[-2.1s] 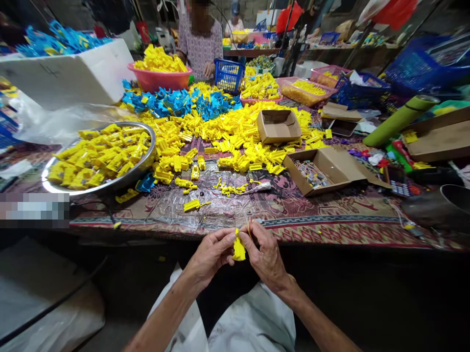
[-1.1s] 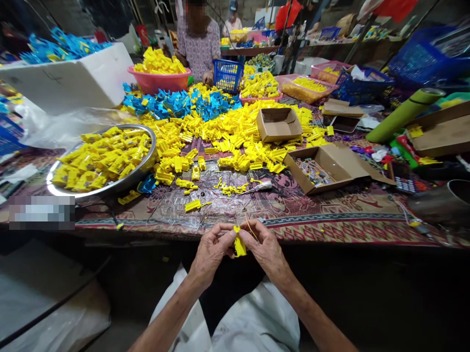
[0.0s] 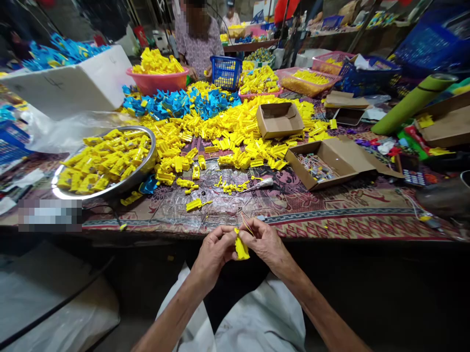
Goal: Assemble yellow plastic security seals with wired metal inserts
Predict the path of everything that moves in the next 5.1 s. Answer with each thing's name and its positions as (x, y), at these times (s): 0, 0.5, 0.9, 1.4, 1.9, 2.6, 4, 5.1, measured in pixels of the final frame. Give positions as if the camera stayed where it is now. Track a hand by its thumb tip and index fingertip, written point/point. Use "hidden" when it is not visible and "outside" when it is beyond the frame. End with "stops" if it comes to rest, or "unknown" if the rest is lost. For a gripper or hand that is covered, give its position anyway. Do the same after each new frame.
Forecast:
yellow plastic seal housing: (241, 247) (242, 248) (240, 249) (238, 250) (237, 249) (233, 242) (238, 255) (239, 257)
left hand: (238, 231)/(239, 235) (239, 232)/(239, 235) (238, 232)/(240, 236) (239, 237)/(238, 236) (237, 235)/(239, 235) (236, 236)/(236, 238) (239, 240)/(239, 242) (240, 241)/(238, 244)
right hand: (238, 232)/(241, 233) (238, 233)/(241, 234) (239, 233)/(241, 236) (239, 234)/(240, 237) (239, 234)/(239, 237) (267, 228)/(265, 219) (245, 241)/(246, 245) (245, 245)/(244, 250)

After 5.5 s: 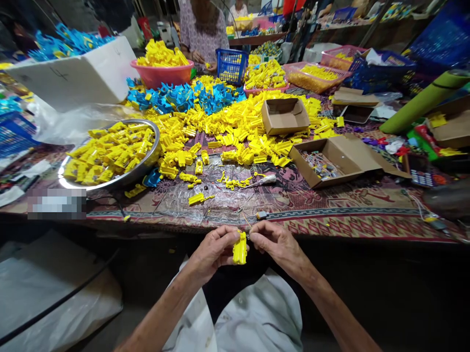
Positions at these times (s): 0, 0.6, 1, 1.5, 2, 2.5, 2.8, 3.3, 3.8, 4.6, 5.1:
yellow plastic seal housing: (240, 249) (240, 250) (241, 251) (242, 249) (243, 248) (242, 251) (241, 247) (234, 249) (239, 239) (249, 233) (251, 233)
yellow plastic seal cover: hidden hidden hidden hidden hidden hidden hidden hidden (272, 201) (296, 221) (255, 232)
left hand: (240, 234)/(240, 239) (241, 235)/(240, 239) (242, 235)/(240, 238) (243, 233)/(241, 236) (242, 233)/(243, 235) (243, 234)/(245, 235) (243, 231)/(245, 233) (235, 230)/(239, 236) (238, 222)/(242, 228) (243, 222)/(243, 224) (245, 222)/(244, 223)
right hand: (250, 233)/(251, 239) (247, 238)/(247, 243) (247, 238)/(246, 242) (247, 236)/(245, 240) (244, 233)/(246, 235) (242, 234)/(245, 233) (243, 234)/(241, 234) (259, 160)/(256, 158) (275, 199)/(269, 190) (300, 225)/(298, 221) (260, 239)/(259, 235)

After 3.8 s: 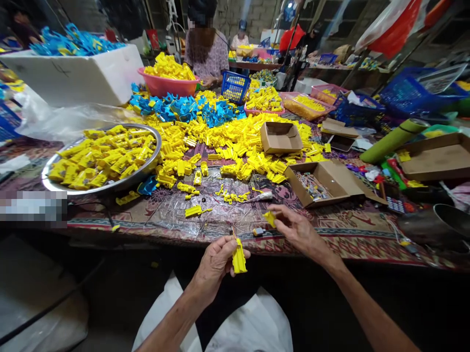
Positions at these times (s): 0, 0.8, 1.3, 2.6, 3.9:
yellow plastic seal housing: (239, 257) (249, 252) (250, 251) (246, 248) (245, 246)
yellow plastic seal cover: (270, 219) (292, 241) (254, 250) (249, 248) (247, 245)
left hand: (239, 239)/(241, 245) (243, 239)/(242, 241) (245, 240)/(244, 240) (247, 245)/(242, 241) (244, 244)/(239, 239)
right hand: (274, 217)/(268, 208) (296, 245)/(294, 241) (259, 258)/(258, 253) (251, 254)/(250, 252) (249, 249)/(251, 253)

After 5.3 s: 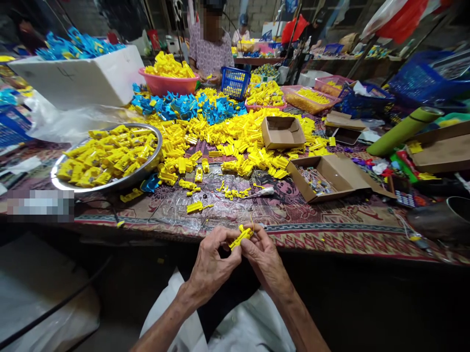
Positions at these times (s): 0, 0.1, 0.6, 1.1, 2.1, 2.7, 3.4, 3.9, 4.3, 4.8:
yellow plastic seal housing: (241, 238) (240, 237) (239, 234) (239, 234) (240, 235) (236, 235) (233, 232) (231, 233) (234, 243) (236, 249)
yellow plastic seal cover: (240, 240) (240, 239) (238, 236) (241, 236) (242, 238) (238, 237) (234, 234) (232, 234) (235, 246) (237, 252)
wired metal insert: (260, 226) (260, 226) (260, 226) (260, 226) (260, 226) (260, 226) (260, 226) (260, 226) (255, 226) (248, 227)
left hand: (237, 245)/(244, 242) (237, 245)/(244, 243) (238, 242)/(240, 234) (240, 235)/(237, 231) (237, 232)/(234, 227) (234, 231)/(236, 218) (236, 234)/(237, 224) (236, 235)/(236, 225) (237, 242)/(242, 229) (234, 245)/(239, 226)
right hand: (245, 240)/(246, 229) (245, 240)/(246, 231) (241, 236)/(244, 225) (239, 241)/(239, 223) (247, 244)/(242, 241) (246, 245)/(245, 243) (241, 244)/(240, 250) (239, 240)/(241, 246) (240, 217)/(238, 210) (252, 223)/(248, 219)

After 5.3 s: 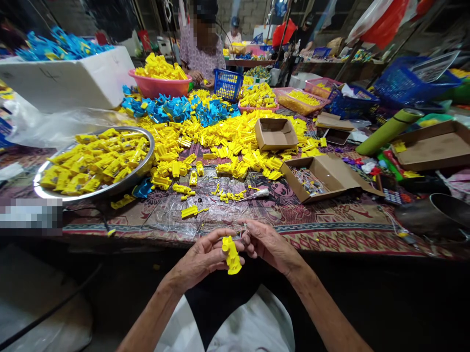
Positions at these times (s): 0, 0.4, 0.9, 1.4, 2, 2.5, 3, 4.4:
wired metal insert: (245, 235) (242, 240) (240, 242) (237, 244) (239, 248) (239, 247) (238, 250) (238, 253)
left hand: (228, 251)/(235, 235) (227, 242)/(233, 234) (227, 241)/(232, 235) (228, 243)/(231, 234) (230, 243)/(232, 234) (231, 244)/(235, 233) (234, 242)/(232, 234) (236, 247)/(236, 233)
right hand: (250, 225)/(239, 224) (245, 234)/(243, 228) (244, 236)/(240, 232) (240, 243)/(243, 244) (239, 248)/(235, 242) (240, 246)/(240, 242) (238, 249)/(237, 247) (237, 253)/(240, 242)

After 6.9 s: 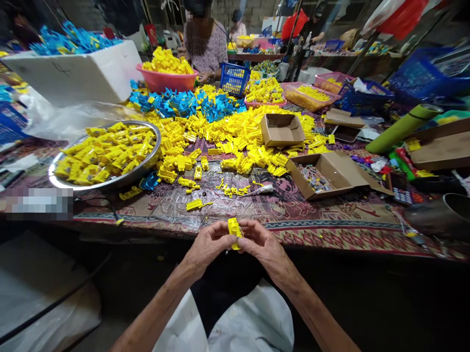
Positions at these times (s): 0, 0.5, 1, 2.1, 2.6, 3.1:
yellow plastic seal housing: (234, 232) (227, 230) (225, 229) (221, 230) (222, 233) (206, 228)
yellow plastic seal cover: (235, 235) (228, 232) (227, 231) (222, 233) (222, 236) (207, 231)
wired metal insert: (236, 242) (229, 237) (228, 235) (224, 237) (223, 241) (207, 235)
left hand: (238, 237)/(238, 232) (227, 230)/(231, 227) (225, 229)/(228, 228) (224, 231)/(224, 225) (223, 234)/(225, 229) (208, 228)/(209, 225)
right hand: (238, 239)/(238, 226) (232, 249)/(233, 243) (230, 249)/(231, 248) (245, 234)/(244, 232) (221, 249)/(227, 244) (233, 228)/(225, 223)

